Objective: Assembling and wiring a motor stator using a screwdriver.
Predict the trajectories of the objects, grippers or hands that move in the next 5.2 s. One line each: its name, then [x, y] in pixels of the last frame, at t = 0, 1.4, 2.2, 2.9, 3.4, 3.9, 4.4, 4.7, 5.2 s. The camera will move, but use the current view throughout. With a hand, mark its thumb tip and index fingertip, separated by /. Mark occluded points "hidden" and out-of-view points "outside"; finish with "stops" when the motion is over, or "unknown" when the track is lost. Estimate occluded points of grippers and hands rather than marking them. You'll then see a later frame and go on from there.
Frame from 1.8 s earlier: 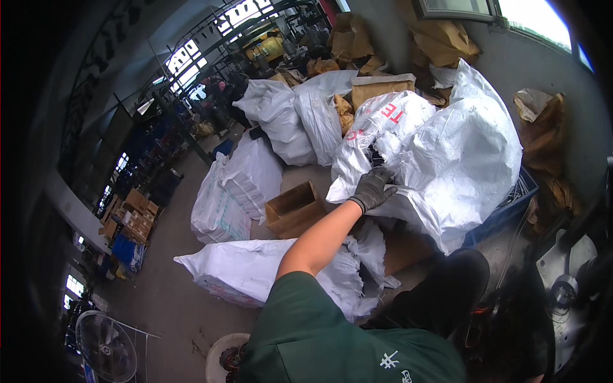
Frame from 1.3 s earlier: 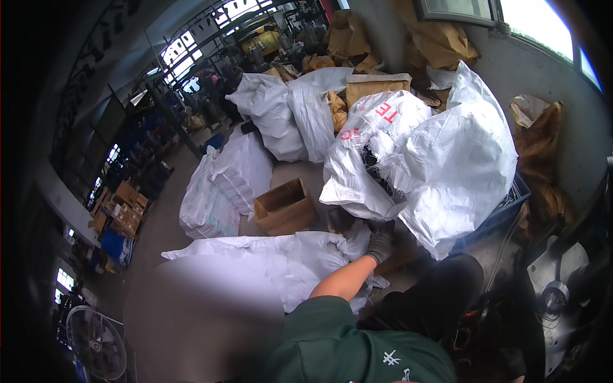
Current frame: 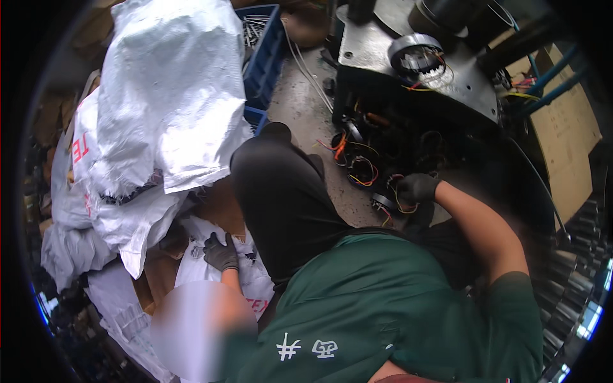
orange-handled screwdriver: hidden hidden hidden [491, 125] [497, 126] [492, 121] [439, 97] [426, 90] [422, 86]
left hand: [227, 234]/[213, 235] [221, 231]/[209, 227] [461, 139]/[463, 129] [437, 128]/[454, 110] [442, 137]/[456, 107] [428, 107]/[423, 106] [411, 79]/[394, 31] [411, 79]/[395, 37] [407, 77]/[399, 42]
right hand: [402, 196]/[398, 191] [401, 137]/[397, 131] [474, 138]/[472, 132] [505, 146]/[497, 126] [502, 151]/[504, 144] [497, 135]/[494, 121] [441, 107]/[437, 90] [431, 103]/[429, 88] [426, 99]/[423, 89]

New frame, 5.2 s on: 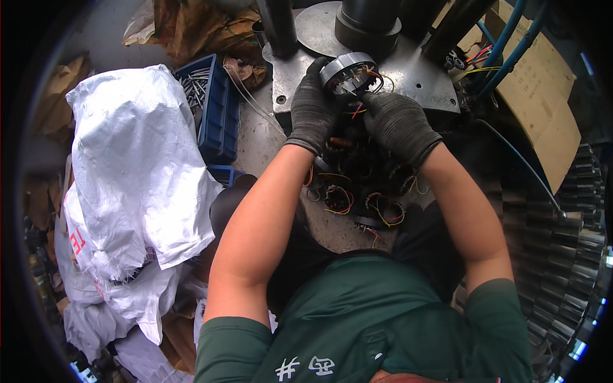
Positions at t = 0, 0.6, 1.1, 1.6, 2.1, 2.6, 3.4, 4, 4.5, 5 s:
left hand: [346, 95]/[326, 61] [347, 88]/[319, 62] [350, 89]/[322, 64] [348, 91]/[321, 66] [347, 88]/[322, 61] [343, 87]/[319, 62] [347, 89]/[321, 62] [352, 95]/[334, 60] [353, 98]/[331, 58] [355, 94]/[320, 45]
right hand: [370, 113]/[365, 102] [355, 111]/[353, 104] [356, 113]/[357, 105] [360, 129]/[361, 103] [364, 114]/[359, 104] [364, 111]/[362, 105] [359, 124]/[365, 106] [377, 119]/[373, 107] [373, 111]/[369, 104] [377, 116]/[374, 101]

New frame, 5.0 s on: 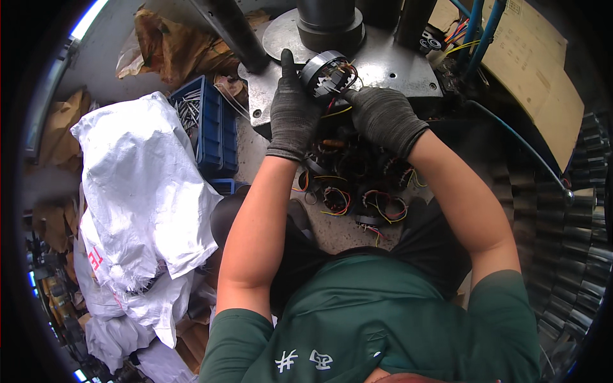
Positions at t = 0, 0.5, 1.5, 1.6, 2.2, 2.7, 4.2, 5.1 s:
ring-shaped motor stator with colored wires: [325, 74] [328, 72] [334, 70] [334, 70] [332, 72] [328, 72] [379, 86] [329, 72]
orange-handled screwdriver: hidden hidden hidden hidden hidden hidden [437, 87] [388, 120]
left hand: [329, 95]/[285, 54] [328, 91]/[305, 54] [336, 95]/[308, 55] [336, 95]/[308, 54] [335, 96]/[309, 56] [336, 94]/[307, 56] [381, 114]/[359, 69] [338, 100]/[321, 81]
right hand: [353, 114]/[349, 99] [350, 116]/[348, 100] [353, 115]/[353, 104] [351, 112]/[352, 105] [351, 109]/[351, 107] [368, 109]/[364, 93] [424, 93]/[412, 78] [396, 131]/[388, 112]

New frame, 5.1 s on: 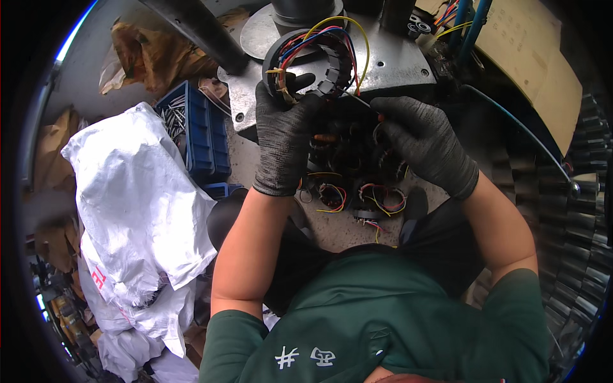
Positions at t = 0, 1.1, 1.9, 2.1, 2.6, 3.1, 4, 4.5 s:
ring-shaped motor stator with colored wires: [308, 67] [312, 68] [329, 73] [329, 72] [304, 70] [324, 68] [339, 77] [371, 85]
orange-handled screwdriver: [377, 114] [375, 109] [380, 113] [380, 113] [384, 122] [385, 114] [431, 90] [431, 88]
left hand: [320, 97]/[301, 78] [325, 99]/[301, 77] [336, 103]/[317, 85] [335, 103]/[316, 86] [322, 96]/[299, 80] [334, 100]/[316, 84] [331, 106]/[322, 72] [377, 141]/[336, 70]
right hand: [387, 125]/[376, 106] [384, 121]/[372, 102] [386, 122]/[376, 105] [389, 128]/[378, 108] [394, 133]/[383, 117] [393, 123]/[381, 105] [406, 107]/[405, 81] [419, 98]/[406, 79]

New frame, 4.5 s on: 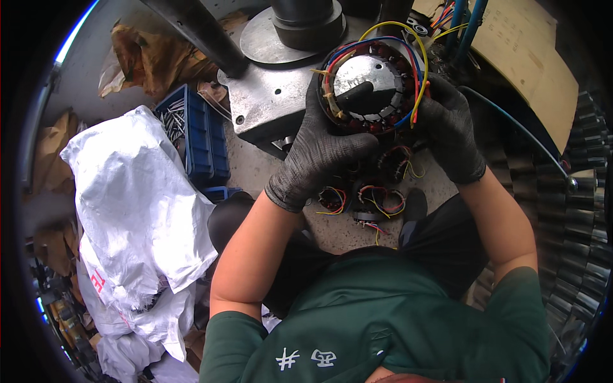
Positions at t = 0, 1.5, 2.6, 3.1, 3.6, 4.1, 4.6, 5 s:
ring-shaped motor stator with colored wires: [369, 86] [311, 69] [326, 74] [315, 69] stops
orange-handled screwdriver: [427, 88] [398, 101] [381, 112] [381, 110] [376, 104] [376, 104] [375, 101] [382, 111]
left hand: [375, 141]/[334, 72] [310, 92]/[309, 85] [328, 99]/[306, 80] [324, 94]/[305, 79] [331, 101]/[305, 84] [330, 99]/[306, 83] [331, 99]/[313, 80] [326, 99]/[306, 76]
right hand: [416, 98]/[403, 80] [409, 116]/[396, 93] [395, 127]/[377, 105] stops

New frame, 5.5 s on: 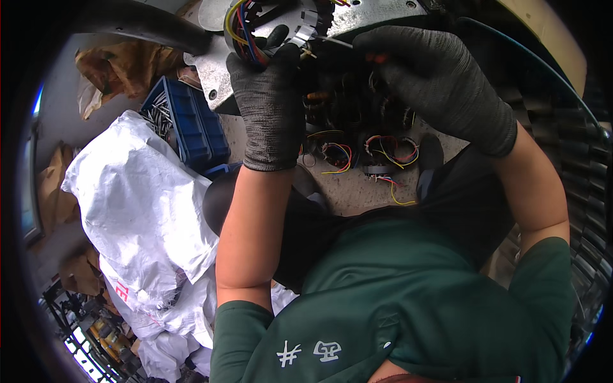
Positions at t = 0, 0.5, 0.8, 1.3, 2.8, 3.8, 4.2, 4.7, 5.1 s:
ring-shaped motor stator with colored wires: [280, 19] [279, 19] [280, 20] [289, 19] [313, 29] [290, 25] [279, 27] stops
orange-handled screwdriver: [370, 56] [385, 48] [383, 48] [383, 49] hidden [355, 47] [354, 44] [351, 43] [346, 40]
left hand: [289, 46]/[277, 31] [298, 55]/[300, 38] [304, 58]/[299, 35] [304, 46]/[278, 33] [322, 57]/[293, 49] [304, 53]/[288, 42] [293, 52]/[288, 36] [289, 53]/[270, 35] [295, 55]/[282, 36]
right hand: [389, 74]/[356, 47] [399, 60]/[378, 44] [397, 60]/[380, 46] [396, 62]/[366, 38] [366, 65]/[350, 50] [380, 80]/[354, 51] [381, 71]/[354, 49] [384, 73]/[356, 44] [378, 70]/[347, 41]

